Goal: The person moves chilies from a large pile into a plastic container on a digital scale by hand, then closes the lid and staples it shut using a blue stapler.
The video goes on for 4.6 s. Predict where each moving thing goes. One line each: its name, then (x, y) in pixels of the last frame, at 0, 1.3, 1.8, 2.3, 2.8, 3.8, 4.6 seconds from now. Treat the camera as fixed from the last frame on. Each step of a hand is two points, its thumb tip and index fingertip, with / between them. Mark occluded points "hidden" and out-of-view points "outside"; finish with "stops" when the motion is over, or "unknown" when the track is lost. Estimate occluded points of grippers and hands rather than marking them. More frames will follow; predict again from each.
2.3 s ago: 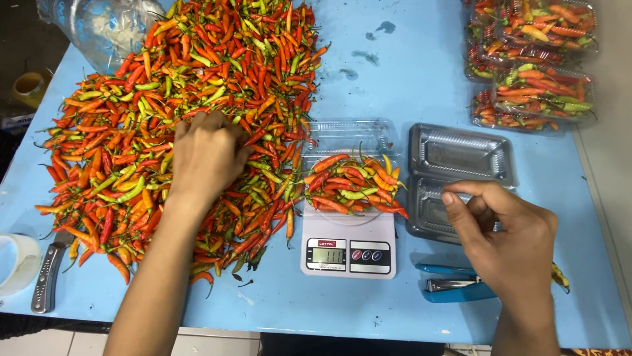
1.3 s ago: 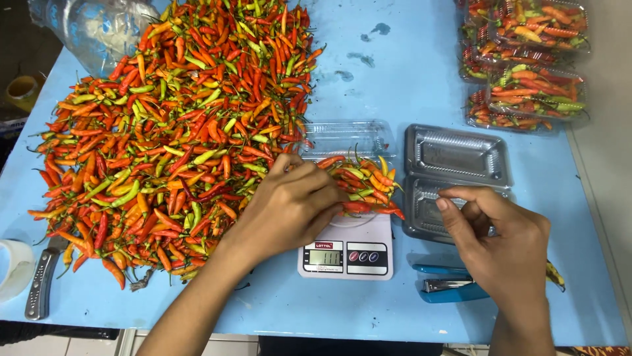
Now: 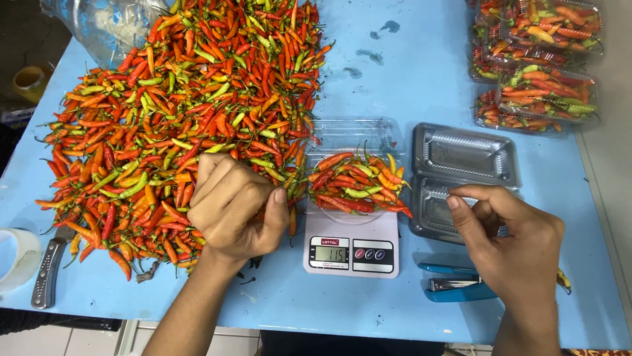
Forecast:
red chili pepper: hidden hidden (319, 134) (296, 124) (300, 125) (225, 131) hidden
left hand: (278, 188)/(268, 210) (349, 166)/(352, 160) (306, 136)/(310, 126) (278, 118)/(282, 117) (282, 120)/(284, 117) (226, 142)/(218, 130) (291, 125)/(291, 112)
right hand: (454, 198)/(456, 197) (450, 201)/(450, 199) (452, 200)/(454, 196) (450, 201)/(452, 198) (451, 201)/(453, 197) (434, 154)/(436, 134) (440, 109)/(423, 103)

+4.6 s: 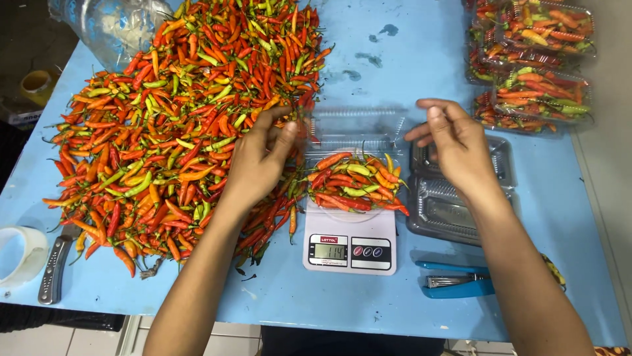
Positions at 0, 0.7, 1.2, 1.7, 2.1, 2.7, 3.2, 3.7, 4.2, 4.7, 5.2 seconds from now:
clear plastic container of chilies: (354, 176) (358, 183) stops
left hand: (290, 126)/(290, 114) (344, 228)/(362, 172) (340, 201)/(360, 176) (345, 208)/(361, 176) (341, 203)/(360, 179) (354, 209)/(380, 189) (370, 214)/(385, 189) (369, 211)/(396, 191) stops
right hand: (435, 110)/(419, 105) (394, 177)/(382, 157) (385, 244)/(375, 178) (405, 217)/(396, 170) (400, 213)/(387, 169) (398, 215)/(397, 181) (402, 207)/(396, 180) (422, 227)/(413, 213) (421, 236)/(400, 224) (416, 238)/(404, 223) (416, 238)/(407, 218)

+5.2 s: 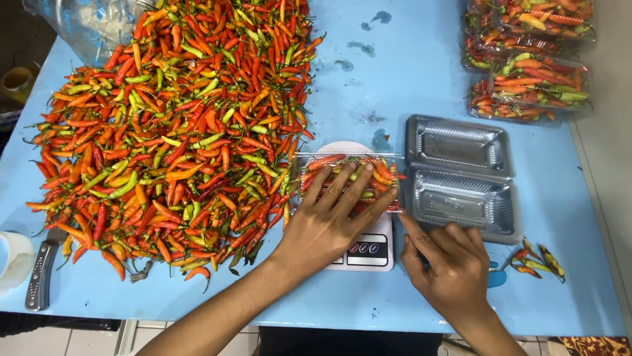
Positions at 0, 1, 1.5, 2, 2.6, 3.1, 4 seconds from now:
blue stapler: (458, 275) (454, 275) (462, 234) (452, 228) (445, 223) (452, 216) (423, 265)
left hand: (365, 208)/(394, 189) (369, 215)/(397, 200) (374, 216)/(398, 201) (381, 218)/(398, 198) (380, 218)/(397, 200) (378, 219)/(400, 202) (376, 227)/(396, 215)
right hand: (412, 233)/(403, 213) (435, 291)/(441, 247) (473, 232)/(451, 201) (469, 215)/(430, 189) (466, 206)/(427, 179) (472, 188)/(434, 185) (421, 226)/(392, 240)

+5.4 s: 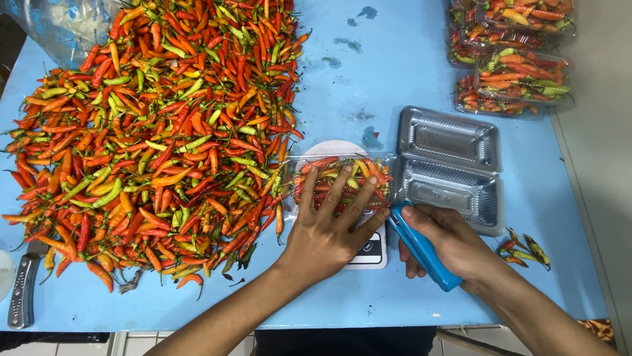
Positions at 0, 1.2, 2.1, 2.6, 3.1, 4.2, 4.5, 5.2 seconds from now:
clear plastic container of chilies: (339, 185) (336, 177) (337, 175) (335, 173) (336, 173) (341, 168) (339, 165) (464, 85)
blue stapler: (425, 247) (409, 226) (374, 261) (376, 259) (379, 261) (445, 262) (453, 267) (453, 267)
left hand: (373, 219)/(389, 207) (319, 224)/(320, 205) (328, 230)/(328, 224) (328, 235)/(333, 224) (332, 238)/(340, 229) (328, 216)/(303, 156) (306, 189)/(269, 143) (428, 102)/(388, 54)
right hand: (404, 207)/(398, 235) (423, 191)/(376, 185) (360, 229)/(343, 246) (355, 226)/(345, 246) (352, 227)/(356, 255) (424, 283)/(447, 238) (415, 192)/(424, 157) (518, 97)/(535, 71)

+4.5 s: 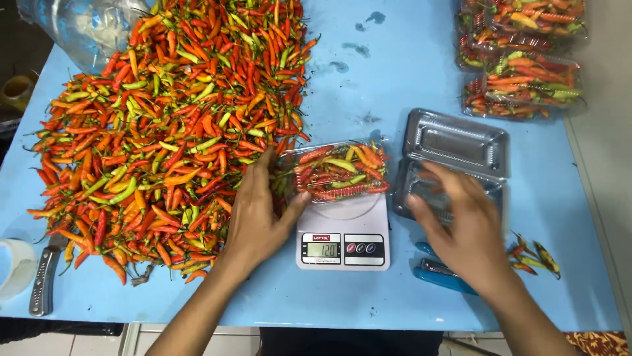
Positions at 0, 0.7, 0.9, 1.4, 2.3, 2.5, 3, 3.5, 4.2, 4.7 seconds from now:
clear plastic container of chilies: (339, 171) (461, 94) (537, 71) (562, 59) stops
left hand: (305, 194)/(271, 149) (426, 110)/(388, 62) (508, 84)/(466, 34) (547, 62)/(516, 35) (525, 63)/(506, 19) (533, 58)/(498, 28) (440, 105)/(437, 94) (404, 133)/(415, 132) (398, 135)/(411, 135) (416, 125)/(418, 116)
right hand: (413, 199)/(424, 164) (519, 104)/(536, 79) (602, 71)/(621, 54) (608, 84)/(631, 60) (601, 94)/(626, 63) (605, 96)/outside (522, 162)/(535, 150) (499, 171)/(509, 154) (493, 168)/(503, 154) (505, 158)/(513, 155)

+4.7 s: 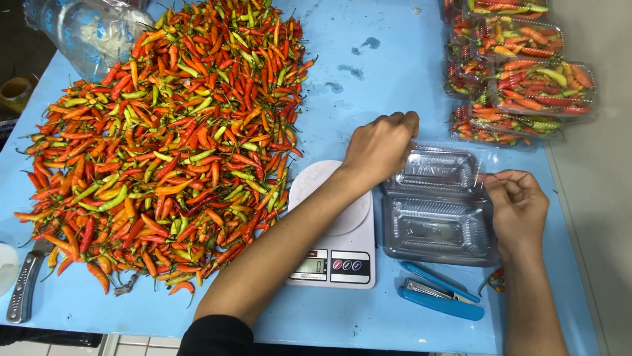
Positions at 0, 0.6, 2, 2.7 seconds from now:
empty clear plastic container: (439, 192) (446, 190) (337, 162) (332, 182)
left hand: (405, 144)/(407, 135) (414, 167)/(409, 160) (286, 156)/(289, 155) (167, 225)/(124, 161)
right hand: (488, 180)/(495, 177) (515, 175)/(520, 180) (388, 173)/(386, 177) (379, 185)/(378, 188)

